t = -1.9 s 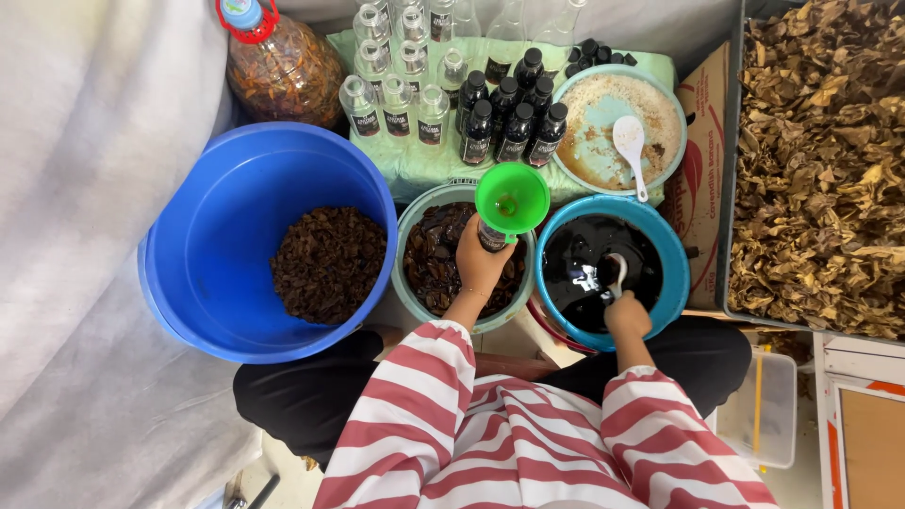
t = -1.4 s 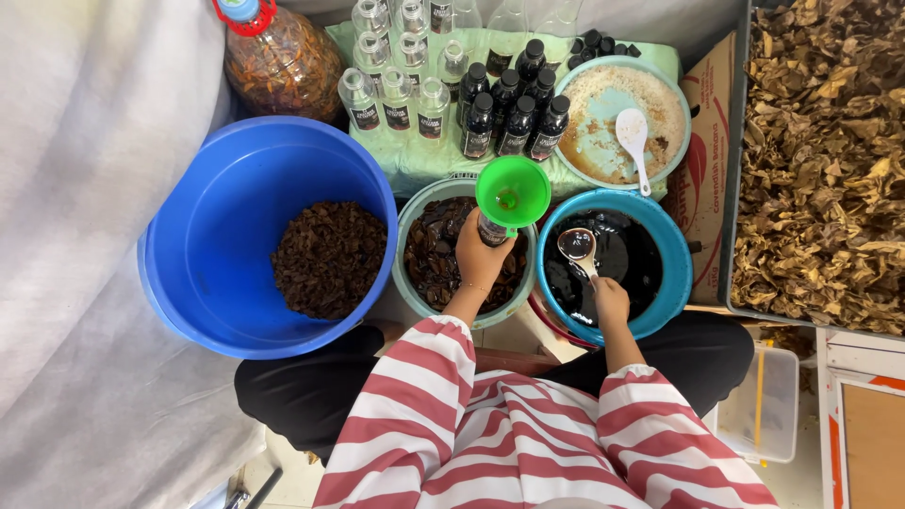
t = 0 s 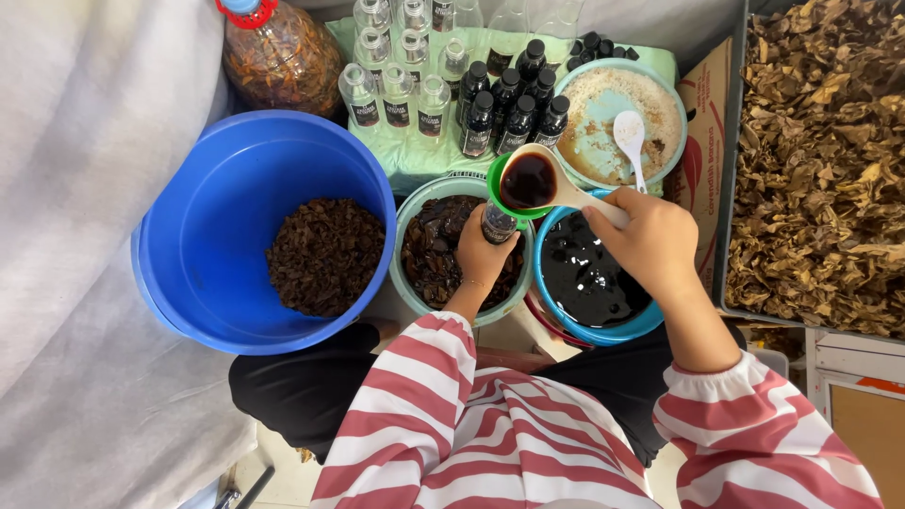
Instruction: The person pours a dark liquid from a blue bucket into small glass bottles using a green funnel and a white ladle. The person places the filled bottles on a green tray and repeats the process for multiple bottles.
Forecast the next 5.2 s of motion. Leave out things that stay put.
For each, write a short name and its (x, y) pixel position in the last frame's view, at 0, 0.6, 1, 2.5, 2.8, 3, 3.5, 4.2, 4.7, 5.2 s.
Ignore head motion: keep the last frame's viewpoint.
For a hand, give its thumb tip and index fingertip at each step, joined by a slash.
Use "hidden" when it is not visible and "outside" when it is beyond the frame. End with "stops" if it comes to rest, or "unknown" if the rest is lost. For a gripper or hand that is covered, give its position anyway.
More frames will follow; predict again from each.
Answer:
white ladle: (554, 185) (541, 187) (616, 189) (623, 177) (592, 176) (568, 185) (568, 178) (608, 172) (605, 277) (578, 256)
right hand: (596, 213)/(606, 212) (590, 222)/(590, 221) (629, 232)/(630, 226) (654, 197)/(653, 212) (635, 189)/(646, 214) (612, 200)/(620, 205) (610, 200)/(625, 202) (621, 210)/(629, 215) (612, 300)/(617, 298) (590, 279)/(586, 283)

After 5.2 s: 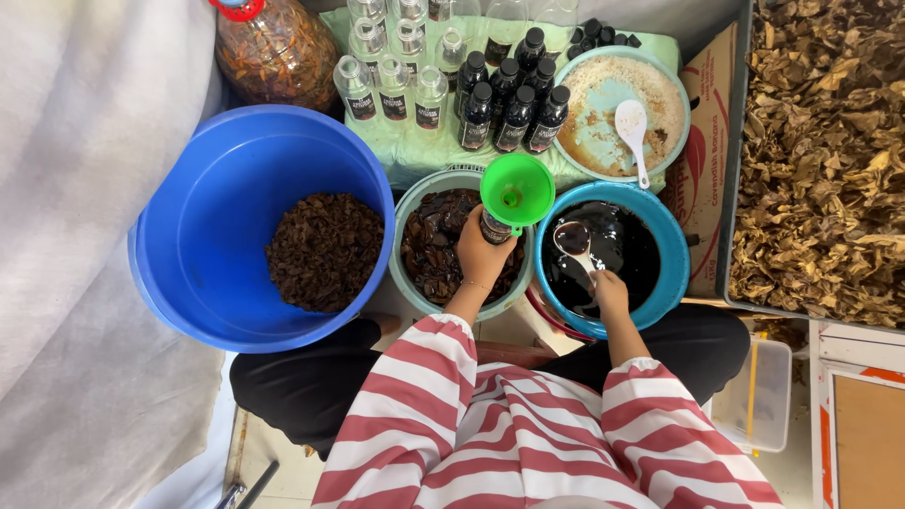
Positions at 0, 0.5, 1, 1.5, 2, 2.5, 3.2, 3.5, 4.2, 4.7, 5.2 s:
white ladle: (578, 249) (607, 208) (595, 171) (566, 173) (556, 171) (602, 173) (576, 263) (577, 254) (626, 177) (569, 178) (563, 179)
right hand: (591, 272)/(587, 276) (633, 228)/(632, 231) (647, 179)/(645, 187) (613, 194)/(620, 186) (607, 195)/(612, 188) (623, 208)/(623, 211) (587, 284)/(589, 283) (591, 280)/(589, 277) (669, 206)/(668, 207) (613, 199)/(624, 198) (609, 206)/(617, 197)

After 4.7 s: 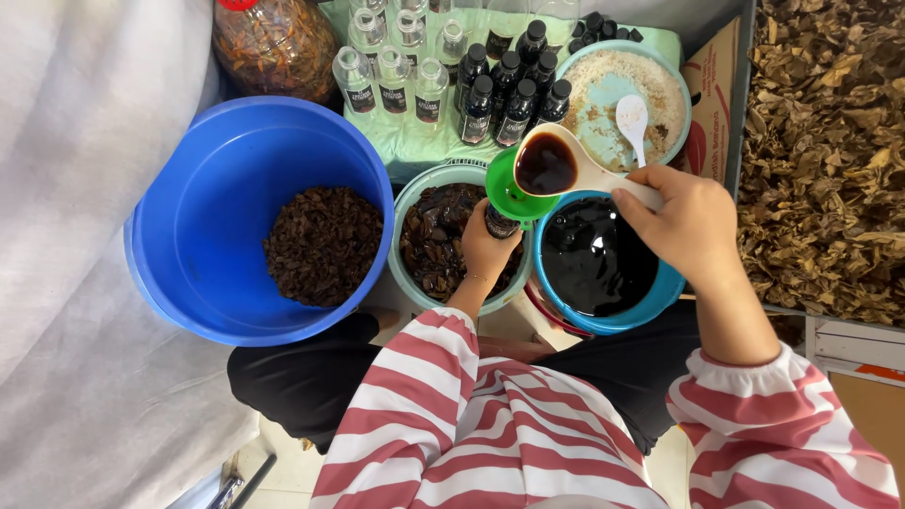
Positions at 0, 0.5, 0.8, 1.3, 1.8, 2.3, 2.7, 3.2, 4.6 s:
white ladle: (574, 170) (568, 171) (569, 170) (583, 162) (609, 212) (587, 250) (501, 261) (496, 275) (496, 275)
green funnel: (518, 188) (516, 187) (517, 186) (516, 181) (510, 172) (516, 162) (523, 146) (528, 144) (607, 135)
small labeled glass bottle: (501, 222) (498, 221) (498, 220) (497, 220) (489, 213) (493, 205) (496, 194) (501, 195) (485, 204)
left hand: (519, 227)/(495, 200) (517, 227)/(491, 199) (516, 226)/(490, 198) (516, 223)/(489, 197) (508, 214)/(480, 188) (512, 214)/(484, 182) (516, 207)/(486, 171) (523, 206)/(491, 170) (504, 215)/(475, 182)
right hand: (618, 191)/(630, 191) (614, 198)/(623, 190) (614, 197)/(623, 188) (629, 191)/(631, 186) (628, 239)/(634, 240) (600, 266)/(593, 279) (511, 278)/(514, 271) (538, 227)/(591, 151) (594, 159)/(631, 108)

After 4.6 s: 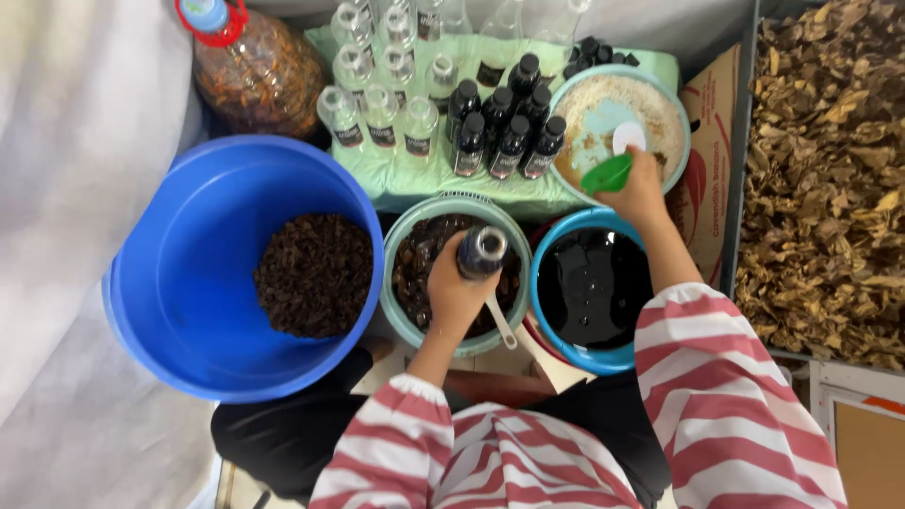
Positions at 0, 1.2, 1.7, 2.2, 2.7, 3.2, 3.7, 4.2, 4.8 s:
green funnel: (607, 175) (584, 175) stops
small labeled glass bottle: (479, 256) (456, 236) (442, 228) (459, 231) (455, 252) (484, 245) (500, 231) (508, 231) (510, 235)
black bottle cap: hidden hidden hidden (614, 38) (633, 92) (495, 212) (515, 211) (526, 213) (524, 212)
left hand: (500, 268)/(469, 233) (482, 234)/(444, 211) (466, 223)/(428, 206) (480, 230)/(443, 207) (486, 257)/(438, 236) (510, 261)/(475, 230) (521, 251)/(487, 217) stops
right hand: (593, 196)/(631, 145) (600, 71)/(602, 54) (599, 63)/(601, 50) (613, 41)/(619, 29) (653, 77)/(626, 83) (495, 228)/(478, 200) (521, 230)/(504, 204) (530, 236)/(514, 207) (515, 240)/(548, 207)

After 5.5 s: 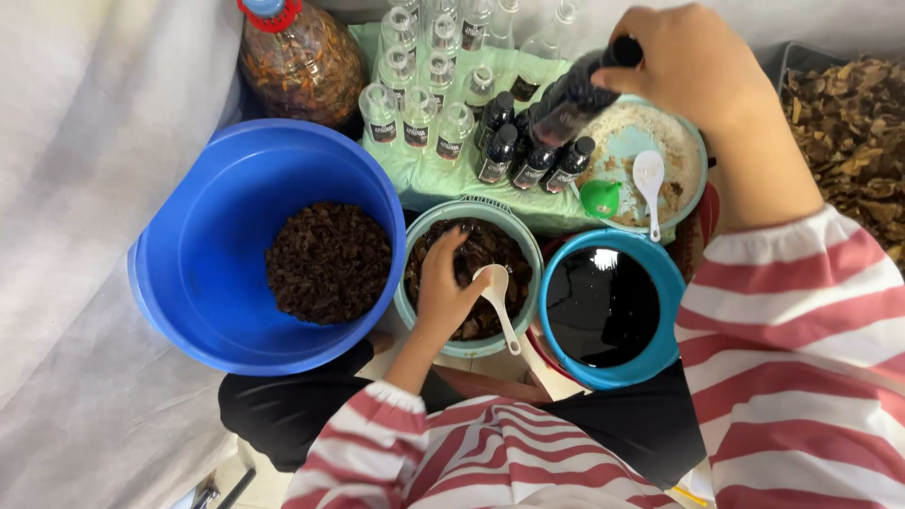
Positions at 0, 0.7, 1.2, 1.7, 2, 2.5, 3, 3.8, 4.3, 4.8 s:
small labeled glass bottle: (577, 99) (524, 78) (513, 100) (523, 95) stops
small labeled glass bottle: (477, 91) (477, 91) (477, 91) (477, 91) (472, 96) (502, 64) (525, 263) (467, 273) (469, 263) (517, 242)
black bottle cap: (624, 52) (534, 62) (533, 69) (532, 76) stops
left hand: (489, 270)/(461, 229) (451, 334)/(440, 319) (446, 339)/(437, 324) (449, 337)/(440, 322) (446, 338)/(437, 323) (462, 300)/(460, 282) (544, 281)/(496, 227) (487, 294)/(454, 266) (487, 281)/(457, 256) (528, 266)/(502, 237)
right hand: (598, 77)/(623, 44) (531, 78)/(543, 58) (520, 97)/(530, 79) (503, 65)/(502, 36) (488, 93)/(477, 82) (535, 58)/(531, 22) (539, 266)/(545, 228) (583, 220)/(628, 197) (572, 211)/(617, 189) (591, 216)/(634, 174)

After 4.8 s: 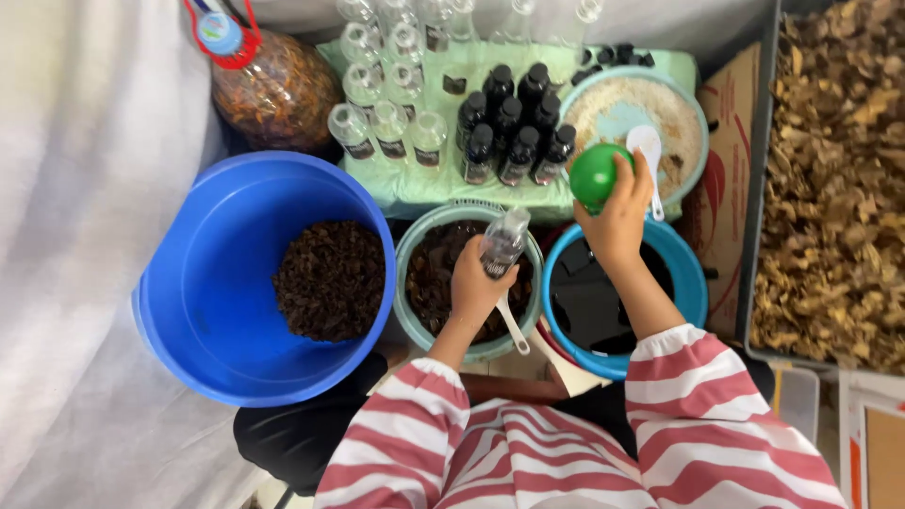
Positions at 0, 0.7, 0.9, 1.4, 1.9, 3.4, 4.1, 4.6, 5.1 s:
white ladle: (509, 318) (509, 318) (509, 318) (509, 318) (509, 318) (558, 259) (573, 287) (630, 269) (604, 309)
green funnel: (600, 177) (561, 212) (550, 216) (537, 231) (493, 225) (469, 222) (477, 238) (482, 249) (476, 250)
small labeled glass bottle: (503, 243) (524, 263) (520, 264) (513, 272) (484, 269) (471, 272) (477, 288) (476, 296) (471, 296)
left hand: (517, 267)/(488, 240) (534, 288)/(506, 259) (534, 288)/(504, 257) (535, 280)/(507, 247) (510, 269)/(480, 244) (498, 275)/(460, 248) (501, 293)/(467, 264) (501, 297)/(464, 268) (497, 298)/(459, 271)
right hand: (580, 205)/(616, 157) (574, 214)/(541, 210) (563, 224)/(532, 222) (534, 275)/(494, 284) (533, 304)/(540, 285) (577, 308)/(579, 305) (595, 311)/(592, 315) (641, 299)/(639, 303) (606, 336)/(610, 337)

